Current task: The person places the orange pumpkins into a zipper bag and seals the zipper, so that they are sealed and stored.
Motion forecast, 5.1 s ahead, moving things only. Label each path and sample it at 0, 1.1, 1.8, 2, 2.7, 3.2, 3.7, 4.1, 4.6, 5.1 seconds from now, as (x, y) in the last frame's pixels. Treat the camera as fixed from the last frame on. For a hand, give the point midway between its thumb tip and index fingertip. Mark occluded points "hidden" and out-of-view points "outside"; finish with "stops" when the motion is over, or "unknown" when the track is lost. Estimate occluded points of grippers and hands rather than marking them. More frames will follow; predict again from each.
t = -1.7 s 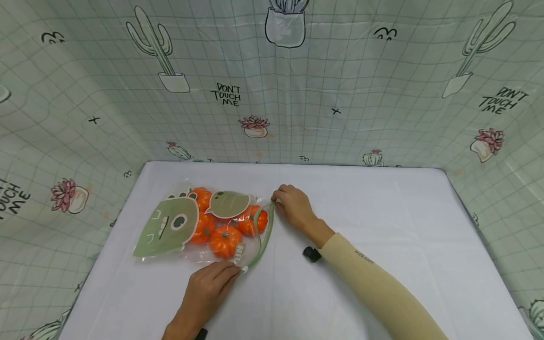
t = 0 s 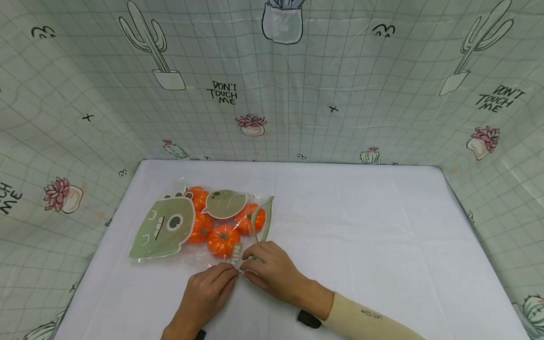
left hand: (241, 273) (241, 268) (245, 268) (246, 267) (241, 265) (238, 263) (237, 257) stops
right hand: (246, 269) (253, 253) (253, 254) (253, 253) (254, 249) (257, 240) (257, 241) (257, 239) (257, 233) (258, 227)

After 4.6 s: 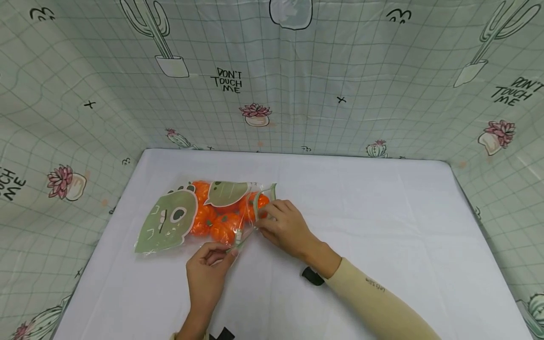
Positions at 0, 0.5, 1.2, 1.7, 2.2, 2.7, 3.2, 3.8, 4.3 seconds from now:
left hand: (237, 247) (236, 248) (233, 245) (232, 247) (231, 250) (240, 254) (235, 254) (224, 257) (224, 259)
right hand: (260, 225) (261, 219) (263, 215) (262, 214) (260, 208) (262, 210) (259, 216) (272, 198) (283, 190)

